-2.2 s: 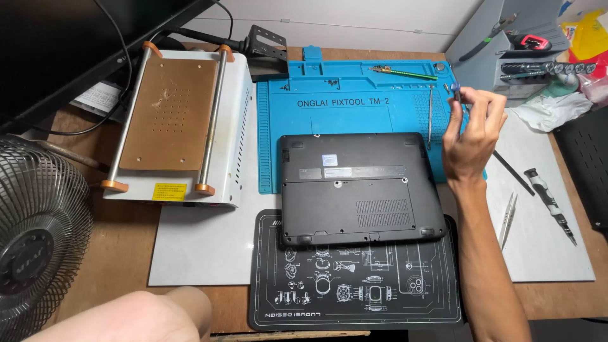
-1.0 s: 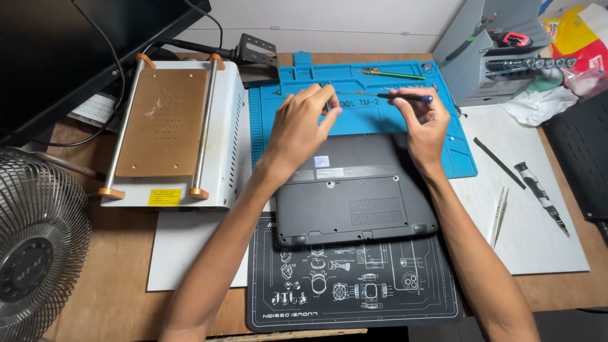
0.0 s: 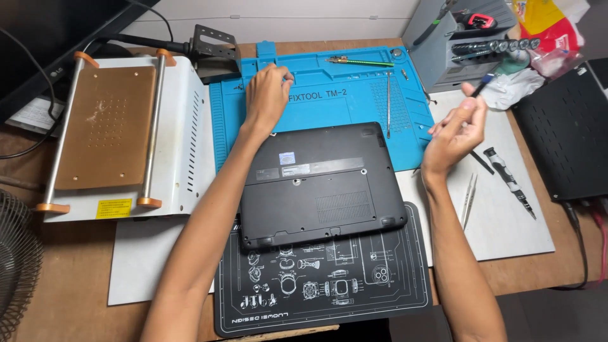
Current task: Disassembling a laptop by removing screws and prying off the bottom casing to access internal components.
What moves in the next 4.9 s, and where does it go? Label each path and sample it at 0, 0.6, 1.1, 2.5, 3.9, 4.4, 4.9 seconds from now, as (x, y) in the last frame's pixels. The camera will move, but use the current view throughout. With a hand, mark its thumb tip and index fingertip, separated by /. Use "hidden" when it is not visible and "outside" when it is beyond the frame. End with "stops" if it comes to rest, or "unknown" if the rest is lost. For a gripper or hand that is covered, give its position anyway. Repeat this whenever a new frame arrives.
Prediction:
dark blue-handled screwdriver: (465, 103) (420, 109) (408, 131) stops
silver metal pry tool: (389, 105) (389, 105) (383, 104) (312, 196) (268, 286) (275, 290) (334, 296)
left hand: (287, 84)/(290, 84) (272, 104)/(273, 97) (267, 156)/(266, 135) (262, 156)/(265, 138) (283, 188)/(277, 149) (280, 236)/(293, 193) (283, 239)/(292, 192)
right hand: (468, 102)/(463, 86) (415, 118)/(413, 108) (381, 115)/(388, 101) (316, 198)/(314, 197) (276, 286)/(262, 283) (278, 285)/(268, 283) (328, 282)/(329, 298)

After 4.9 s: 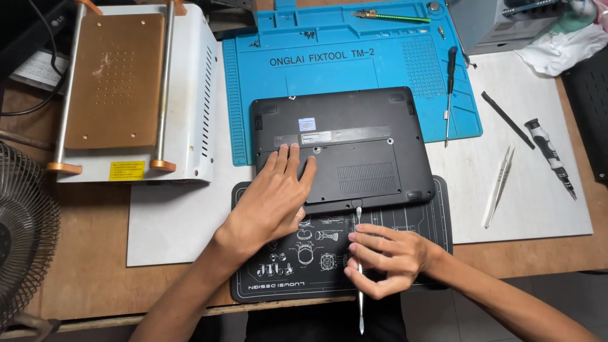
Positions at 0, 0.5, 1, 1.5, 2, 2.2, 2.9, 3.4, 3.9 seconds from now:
silver metal pry tool: (360, 270) (374, 255) (381, 265) (510, 88) (484, 119) (481, 120) (449, 159) stops
black laptop access panel with foil lining: (333, 172) (333, 172) (333, 171) (326, 172) (329, 171) (333, 164) (350, 161) (332, 121) (196, 97)
left hand: (300, 209)/(312, 160) (298, 209)/(315, 161) (290, 198)/(307, 158) (297, 204)/(315, 145) (302, 204)/(310, 141) (296, 199)/(308, 138) (293, 190)/(307, 148) (278, 168)/(290, 145) (149, 189)/(175, 208)
right hand: (350, 255)/(350, 271) (362, 238)/(360, 248) (366, 254)/(360, 261) (502, 97)/(494, 90) (477, 121)/(480, 110) (472, 120)/(479, 110) (408, 144)/(413, 138) (399, 113)/(406, 93) (218, 20)/outside

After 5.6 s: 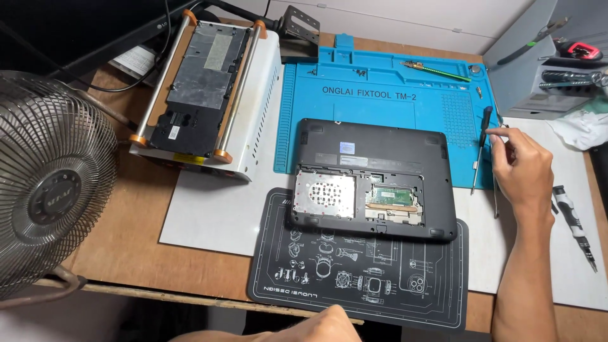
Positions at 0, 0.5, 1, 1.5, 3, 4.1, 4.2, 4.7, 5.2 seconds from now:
red and black Acer laptop: (372, 179) (372, 179) (372, 179) (372, 179) (390, 163) (367, 153) (365, 144) (415, 98) (402, 96)
right hand: (497, 140)/(489, 133) (495, 140)/(485, 135) (480, 141)/(473, 138) (474, 142)/(468, 137) (456, 146)/(445, 128) (473, 149)/(457, 159) (455, 168)/(428, 163) (413, 173)/(401, 158) (449, 142)/(470, 129)

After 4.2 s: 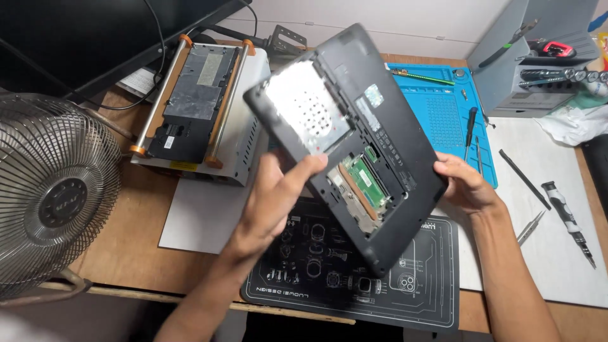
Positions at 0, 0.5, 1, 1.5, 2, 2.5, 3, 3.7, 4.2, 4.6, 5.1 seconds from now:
red and black Acer laptop: (348, 147) (391, 102) (383, 100) (365, 111) (371, 111) (362, 100) (365, 94) stops
left hand: (323, 157)/(327, 157) (385, 47)/(388, 23) (414, 76)/(447, 47) (381, 94)/(425, 75) (396, 107)/(385, 90) (366, 86)/(358, 69) (363, 79)/(352, 64) (364, 81)/(351, 63) (360, 86)/(353, 59) stops
right hand: (435, 167)/(411, 163) (395, 173)/(384, 160) (428, 142)/(447, 129) (406, 152)/(429, 137) (423, 143)/(454, 127) (462, 92)/(490, 52) (447, 83)/(463, 62) (439, 92)/(468, 65) (435, 85)/(466, 65) stops

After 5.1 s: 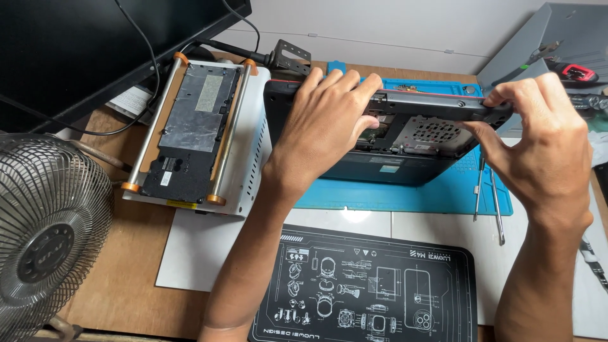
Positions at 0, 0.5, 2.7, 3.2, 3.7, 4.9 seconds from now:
red and black Acer laptop: (386, 131) (377, 133) (362, 221) (342, 224) (373, 219) (355, 203)
left hand: (378, 120)/(372, 93) (377, 125)/(376, 94) (384, 238)/(388, 243) (369, 243)/(371, 235) (399, 244)/(404, 258) (278, 201)/(293, 187)
right hand: (462, 120)/(497, 103) (478, 137)/(521, 83) unknown

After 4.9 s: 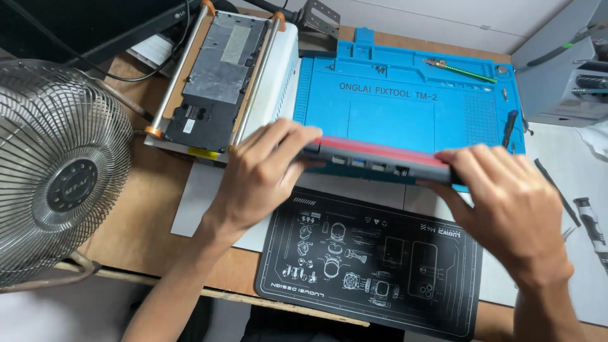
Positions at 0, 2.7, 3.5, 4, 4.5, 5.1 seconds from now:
red and black Acer laptop: (375, 160) (382, 198) (379, 188) (384, 178) (390, 166) (404, 166)
black laptop access panel with foil lining: (219, 82) (219, 82) (219, 82) (195, 73) (206, 93) (206, 93)
left hand: (298, 152)/(316, 137) (278, 226)/(306, 217) (222, 160)/(218, 127) (178, 125)/(188, 111) (235, 150)/(233, 124) (323, 149)/(317, 133)

